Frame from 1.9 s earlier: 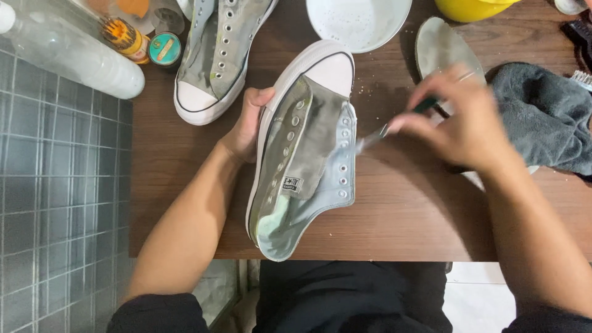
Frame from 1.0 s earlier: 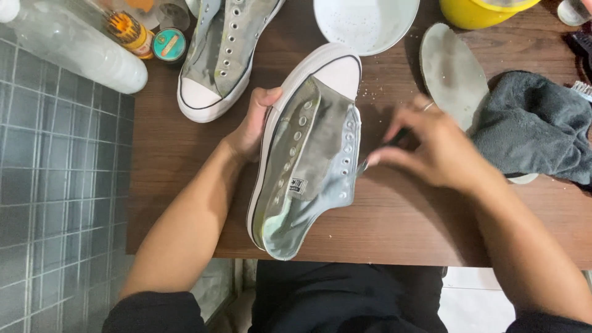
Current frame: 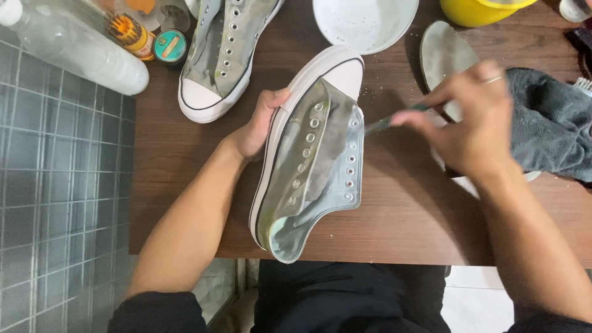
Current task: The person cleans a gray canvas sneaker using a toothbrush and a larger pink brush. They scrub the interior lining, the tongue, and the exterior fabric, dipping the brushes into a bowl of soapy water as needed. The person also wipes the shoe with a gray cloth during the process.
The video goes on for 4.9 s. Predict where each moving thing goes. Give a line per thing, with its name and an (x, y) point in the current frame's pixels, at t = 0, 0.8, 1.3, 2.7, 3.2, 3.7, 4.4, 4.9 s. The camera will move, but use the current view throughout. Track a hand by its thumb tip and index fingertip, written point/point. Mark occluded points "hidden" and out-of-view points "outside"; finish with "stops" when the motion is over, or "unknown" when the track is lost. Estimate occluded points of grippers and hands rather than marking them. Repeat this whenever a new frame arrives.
gray canvas sneaker: (310, 154) (314, 160) (309, 157) (306, 151) (306, 141) (310, 159) (316, 168) (318, 169)
teal toothbrush: (407, 113) (414, 111) (418, 102) (432, 93) (410, 41) (382, 39) (376, 37) (376, 37)
left hand: (284, 90)/(319, 101) (289, 92)/(331, 105) (282, 92)/(311, 108) (273, 86)/(310, 107) (266, 68)/(299, 85) (284, 85)/(301, 97) (303, 96)/(326, 92) (304, 98)/(323, 90)
right hand: (393, 123)/(429, 106) (403, 120)/(442, 104) (416, 99)/(459, 91) (433, 93)/(477, 82) (445, 54)/(445, 41) (442, 66)/(435, 50) (576, 141)/(590, 140) (591, 14)/outside

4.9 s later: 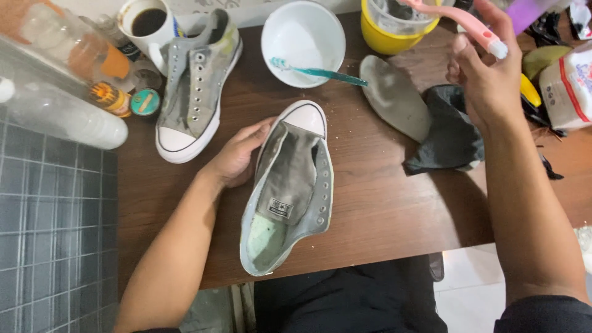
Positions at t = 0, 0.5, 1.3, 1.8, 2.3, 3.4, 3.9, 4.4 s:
gray canvas sneaker: (290, 187) (290, 188) (289, 192) (277, 191) (298, 192) (303, 220) (302, 215) (292, 183)
left hand: (268, 128)/(284, 120) (270, 130)/(288, 121) (272, 133)/(290, 119) (243, 140)/(247, 134) (266, 221)/(266, 226) (254, 154)/(275, 178) (270, 151)/(283, 175) (239, 209)/(268, 184)
right hand: (460, 38)/(472, 13) outside/(460, 8) outside/(476, 7) unknown

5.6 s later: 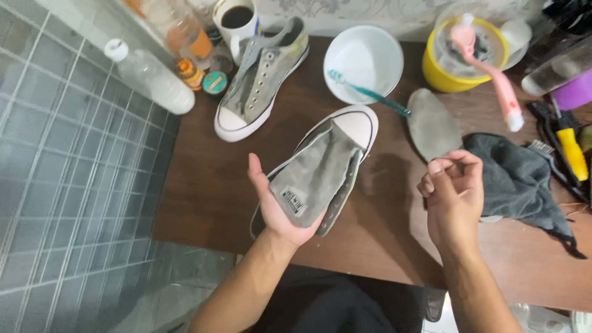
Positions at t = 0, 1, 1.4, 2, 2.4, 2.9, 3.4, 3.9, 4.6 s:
gray canvas sneaker: (320, 169) (333, 169) (328, 168) (319, 184) (319, 177) (317, 169) (323, 177) stops
large pink brush: (492, 74) (542, 47) (533, 60) (378, 151) (389, 135) (373, 142) (391, 130) (404, 128) (397, 138)
left hand: (248, 157)/(321, 140) (308, 177)/(330, 155) (308, 165)/(330, 148) (280, 166)/(344, 163) (321, 199)/(330, 167) (331, 204)/(346, 166) (336, 207)/(344, 177) (334, 207)/(344, 170) (320, 189)/(340, 162)
right hand: (434, 164)/(455, 156) (586, 51)/(560, 57) outside/(586, 81) (430, 112)/(404, 125) (442, 97)/(415, 111) (413, 99)/(387, 115) (440, 83)/(416, 101) (451, 86)/(430, 103) (458, 101)/(421, 133)

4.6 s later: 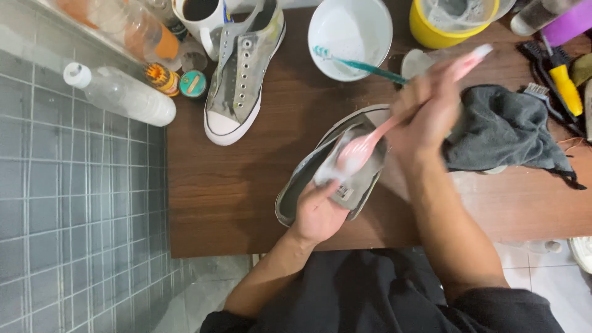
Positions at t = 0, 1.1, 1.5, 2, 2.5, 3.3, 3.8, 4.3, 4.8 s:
gray canvas sneaker: (338, 165) (338, 160) (334, 153) (337, 155) (339, 153) (329, 152) (338, 156) (335, 168) (342, 164)
large pink brush: (409, 111) (439, 93) (399, 118) (434, 97) (416, 110) (391, 109) (419, 67) (360, 100) (361, 101)
left hand: (338, 179)/(351, 146) (311, 155)/(346, 139) (306, 145)/(345, 126) (306, 145)/(331, 125) (310, 148)/(343, 130) (310, 145)/(355, 129) (315, 146)/(352, 130) (326, 149)/(359, 135) (321, 146)/(351, 136)
right hand: (474, 64)/(435, 103) (501, 48)/(468, 68) (436, 70)/(422, 85) (496, 52)/(466, 69) (463, 61)/(437, 87) (428, 59)/(405, 79) (482, 5)/(442, 33) (368, 57)/(358, 76) (367, 57)/(360, 78)

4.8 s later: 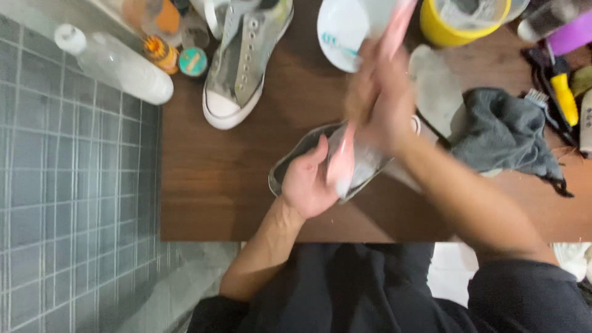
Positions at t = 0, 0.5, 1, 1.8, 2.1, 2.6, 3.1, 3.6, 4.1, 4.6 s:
gray canvas sneaker: (342, 157) (338, 149) (337, 148) (337, 147) (335, 147) (334, 146) (332, 147) (333, 146) (333, 148) (336, 150)
large pink brush: (370, 93) (449, 83) (427, 114) (422, 121) (430, 111) (439, 87) (414, 102) (408, 102) (409, 111) (412, 99)
left hand: (323, 138)/(354, 129) (321, 142)/(361, 132) (314, 145)/(352, 134) (318, 139)/(368, 132) (317, 140)/(359, 129) (319, 147)/(354, 133) (322, 145)/(370, 137) (294, 170)/(377, 126) (364, 167)/(375, 141) (361, 172)/(366, 143)
right hand: (381, 48)/(370, 69) (524, 43)/(476, 59) (473, 73)/(449, 96) (473, 78)/(449, 91) (486, 67)/(455, 89) (509, 49)/(469, 65) (455, 65)/(430, 75) (458, 58)/(423, 78) (462, 64)/(426, 92) (452, 35)/(427, 85)

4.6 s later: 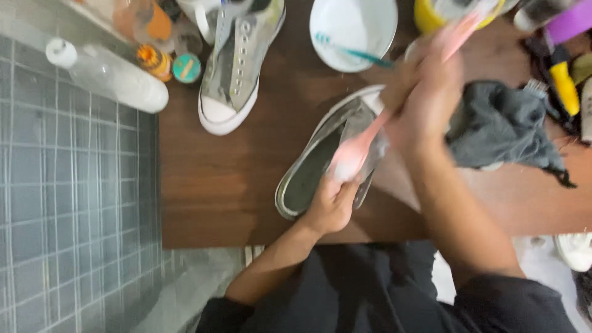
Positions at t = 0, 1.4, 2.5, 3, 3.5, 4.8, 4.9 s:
gray canvas sneaker: (333, 150) (335, 150) (330, 153) (339, 154) (337, 150) (349, 159) (350, 159)
large pink brush: (407, 94) (424, 55) (387, 103) (437, 63) (442, 67) (418, 56) (415, 64)
left hand: (360, 171)/(363, 141) (358, 171)/(364, 189) (364, 159)/(376, 146) (363, 160)/(377, 137) (355, 165)/(354, 121) (338, 140)/(359, 133) (331, 138)/(348, 134)
right hand: (444, 27)/(422, 79) outside/(451, 9) (442, 26)/(407, 63) (506, 1)/(474, 33) (526, 2)/(465, 45) outside/(434, 14) outside/(430, 30)

